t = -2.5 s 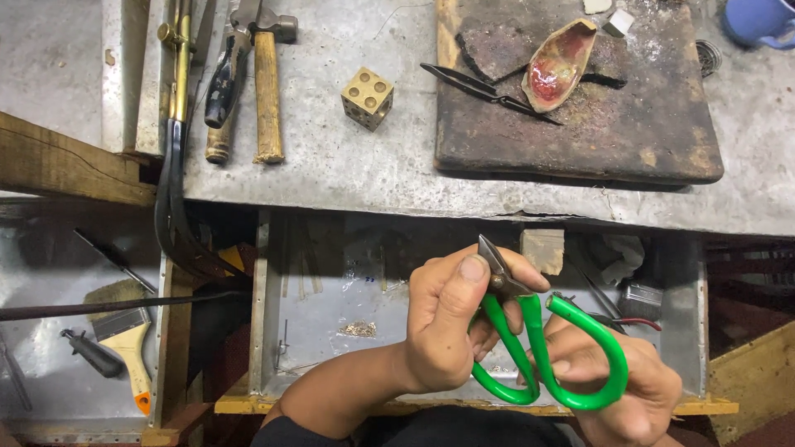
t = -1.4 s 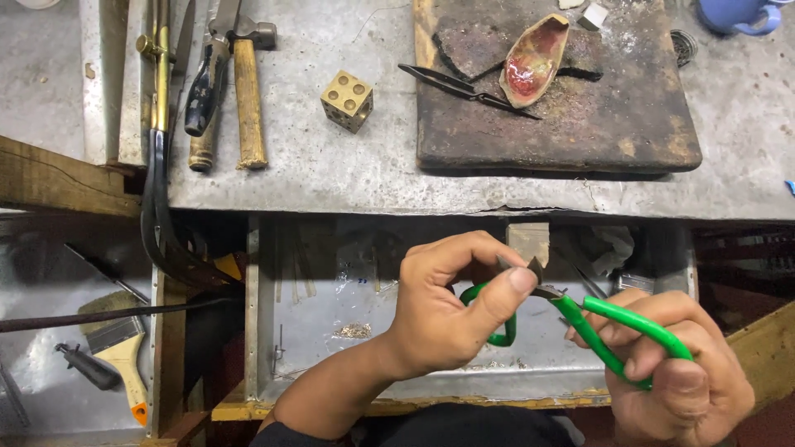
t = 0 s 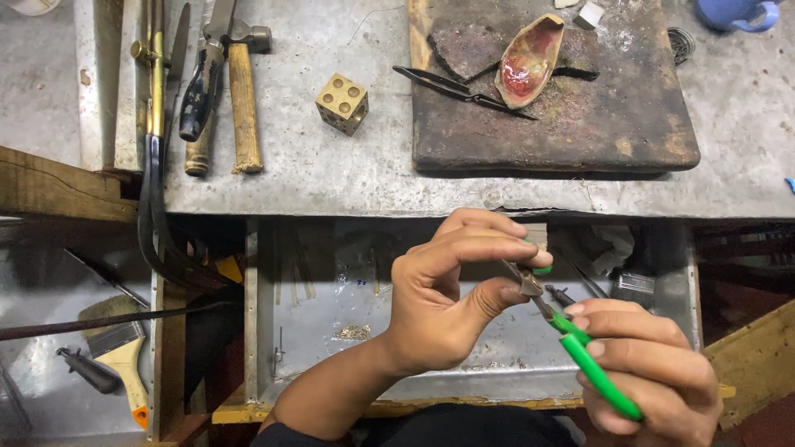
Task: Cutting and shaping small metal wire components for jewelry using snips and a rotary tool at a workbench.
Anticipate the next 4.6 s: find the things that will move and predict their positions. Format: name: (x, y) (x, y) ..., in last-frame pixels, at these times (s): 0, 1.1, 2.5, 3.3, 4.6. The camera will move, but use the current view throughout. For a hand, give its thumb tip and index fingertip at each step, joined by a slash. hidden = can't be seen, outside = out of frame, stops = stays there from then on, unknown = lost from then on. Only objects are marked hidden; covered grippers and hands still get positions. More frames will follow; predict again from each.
green-handled snips: (553, 313) (571, 293) (356, 345) (357, 343) (334, 304)
dark grey cloth: hidden hidden (314, 314) (299, 303) (282, 274)
left hand: (526, 286)/(527, 252) (537, 283)/(526, 219) (284, 333)/(318, 315) (349, 347)/(339, 338) (318, 295)/(319, 290)
right hand: (603, 408)/(587, 374) (638, 362)/(614, 336) (435, 287)/(442, 326) (417, 288)/(431, 325) (387, 240)/(400, 278)

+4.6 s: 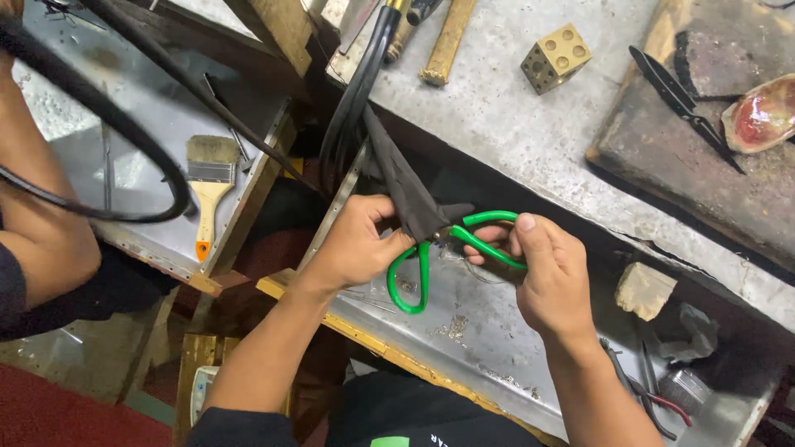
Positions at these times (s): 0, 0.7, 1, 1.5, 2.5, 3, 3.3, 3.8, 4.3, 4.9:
green-handled snips: (442, 246) (452, 258) (450, 246) (453, 248) (532, 358) (548, 394) (544, 406) (490, 384) (541, 399) (636, 351)
dark grey cloth: (410, 192) (418, 202) (411, 187) (415, 186) (402, 203) (336, 122) hidden hidden hidden hidden
left hand: (433, 229)/(434, 226) (436, 242)/(443, 222) (443, 230)/(451, 215) (432, 225)/(448, 228) (383, 161)/(382, 161) (345, 139)/(329, 127) (325, 152)/(327, 160) (324, 173)/(324, 174) (421, 237)/(417, 219) (625, 353)/(633, 347)
right hand: (527, 214)/(517, 256) (535, 213)/(530, 262) (513, 191)/(517, 248) (524, 194)/(529, 246) (633, 324)/(587, 347) (641, 373)/(597, 383) (638, 386)/(592, 392) (540, 342)/(532, 370) (640, 388)/(609, 409) (695, 401)/(644, 401)

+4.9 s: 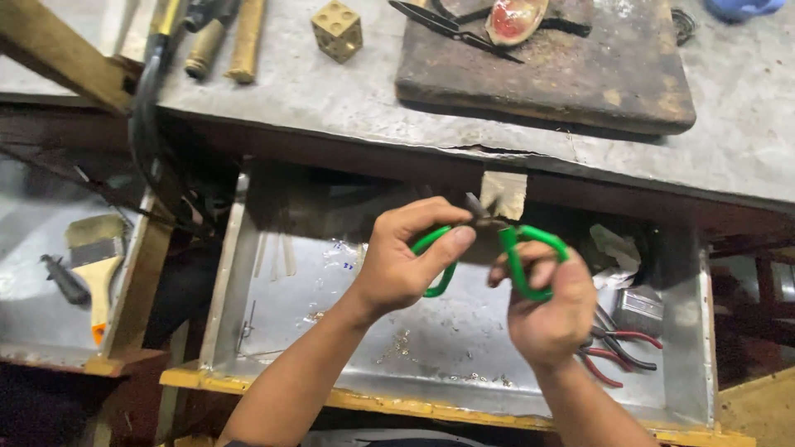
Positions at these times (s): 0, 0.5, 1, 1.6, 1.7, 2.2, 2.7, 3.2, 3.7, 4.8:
green-handled snips: (494, 236) (457, 265) (466, 281) (466, 290) (465, 291) stops
left hand: (469, 233)/(477, 225) (445, 247)/(461, 242) (446, 250)/(453, 247) (448, 256)/(468, 256) stops
right hand: (571, 263)/(538, 289) (473, 270)/(437, 257) (479, 287)/(441, 307) (481, 290)/(457, 325) (481, 292)/(454, 328) (481, 300)/(457, 336) (478, 310)/(458, 339) (477, 299)/(456, 332) (471, 307)/(455, 335) (469, 304)/(455, 334)

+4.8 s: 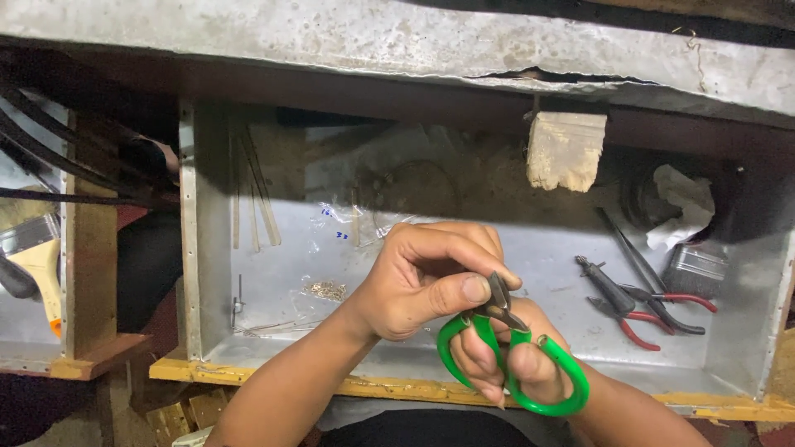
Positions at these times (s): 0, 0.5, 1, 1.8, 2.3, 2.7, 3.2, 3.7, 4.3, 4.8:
green-handled snips: (502, 333) (511, 329) (506, 347) (533, 288) (532, 288) (511, 323) (520, 319) stops
left hand: (484, 285)/(509, 284) (487, 284)/(512, 283) (487, 290)/(509, 286) (507, 320)/(518, 283) (506, 320)/(517, 282) (503, 308)/(503, 274) (498, 291)/(493, 272) (501, 294)/(497, 277) (498, 293)/(489, 274) (499, 292)/(491, 274)
right hand: (516, 354)/(486, 364) (515, 366)/(468, 346) (472, 350)/(471, 293) (498, 309)/(553, 298) (505, 303)/(550, 302) (474, 323)/(500, 309) (522, 337)/(496, 353) (535, 336)/(495, 347) (536, 335)/(505, 358) (528, 337)/(506, 357)

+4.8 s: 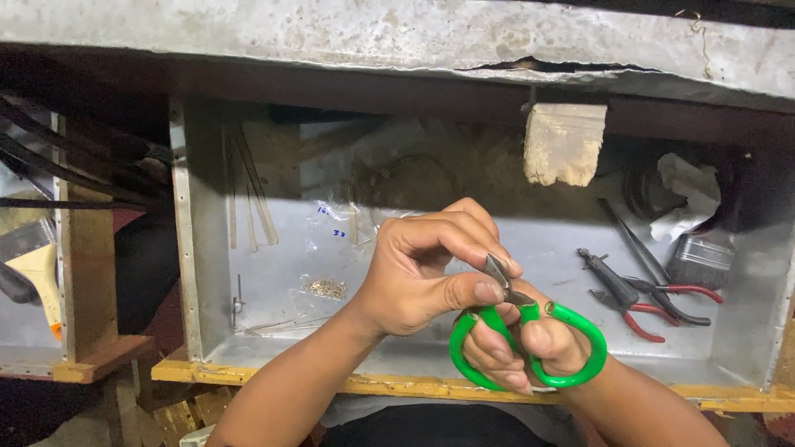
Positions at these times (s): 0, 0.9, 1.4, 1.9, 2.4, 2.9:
green-handled snips: (517, 318) (538, 232) (567, 194) (570, 215) hidden hidden
wooden tool drawer: (494, 99) (494, 99) (494, 99) (493, 94) (500, 199) (485, 285)
left hand: (493, 290)/(484, 272) (380, 170)/(402, 173) (572, 381)/(564, 389) unknown
right hand: (525, 335)/(503, 355) (511, 234)/(539, 239) (603, 190)/(625, 219) (694, 122)/(650, 101) (723, 196)/(657, 186) (687, 388)/(649, 322)

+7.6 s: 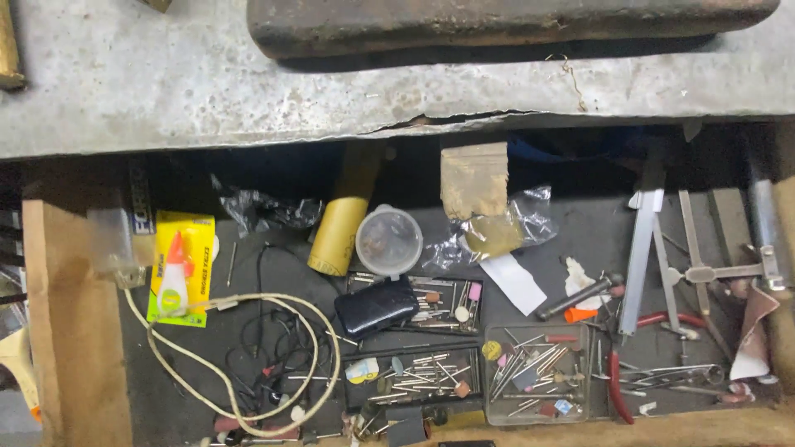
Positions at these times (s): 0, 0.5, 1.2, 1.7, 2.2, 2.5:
wooden tool drawer: hidden (424, 248) (503, 189) stops
small grinding wheel bit: hidden hidden (323, 328) (497, 366) (456, 328) (450, 313)
rotary tool with black flexible shaft: hidden hidden hidden hidden outside (778, 331)

